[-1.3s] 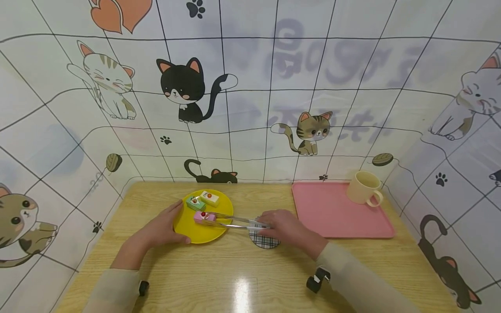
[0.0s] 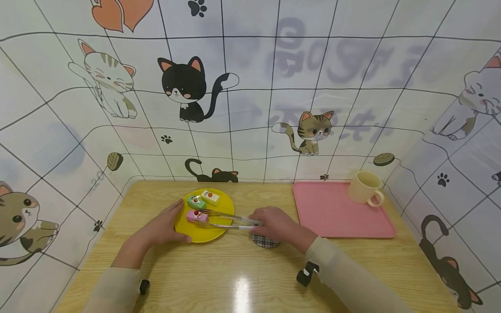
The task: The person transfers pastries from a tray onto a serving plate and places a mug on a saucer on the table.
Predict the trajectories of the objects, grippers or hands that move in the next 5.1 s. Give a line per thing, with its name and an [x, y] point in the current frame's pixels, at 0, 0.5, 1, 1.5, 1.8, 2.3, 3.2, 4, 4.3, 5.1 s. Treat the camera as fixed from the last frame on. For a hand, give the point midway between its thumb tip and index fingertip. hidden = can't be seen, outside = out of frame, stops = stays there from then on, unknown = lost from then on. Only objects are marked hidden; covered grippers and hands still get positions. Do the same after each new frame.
metal tongs with white handles: [242, 223] [249, 223] [266, 226] [287, 228] [302, 231] [326, 234] [353, 239] [359, 243] stops
right hand: [251, 228] [258, 228] [277, 231] [299, 236] [312, 239] [336, 242] [361, 247] [368, 252] stops

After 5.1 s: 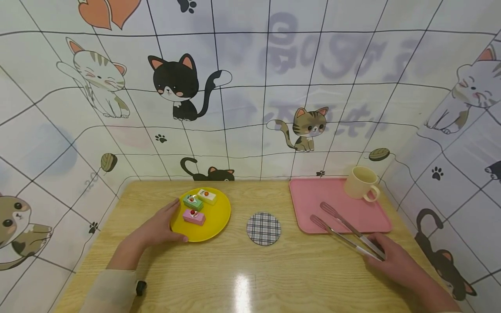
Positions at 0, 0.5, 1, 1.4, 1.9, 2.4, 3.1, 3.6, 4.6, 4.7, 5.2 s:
pale yellow mug: [360, 183] [360, 183] [360, 183] [360, 183] [361, 183] [360, 183] [362, 181] [360, 182] [344, 185] [343, 185] [331, 191]
right hand: [367, 249] [365, 244] [381, 207] [381, 192] [377, 189] [377, 190] [381, 190] [381, 191] [367, 195] [365, 196] [353, 200]

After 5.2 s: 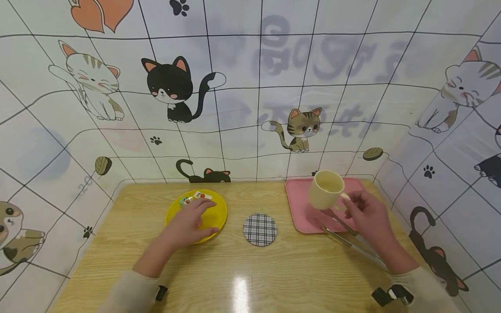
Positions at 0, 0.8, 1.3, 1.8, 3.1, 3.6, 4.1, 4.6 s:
pale yellow mug: [326, 190] [308, 196] [300, 200] [297, 203] [270, 216] [266, 219] stops
left hand: [220, 218] [247, 227] [251, 228] stops
right hand: [347, 200] [329, 206] [322, 208] [318, 211] [291, 223] [287, 226] stops

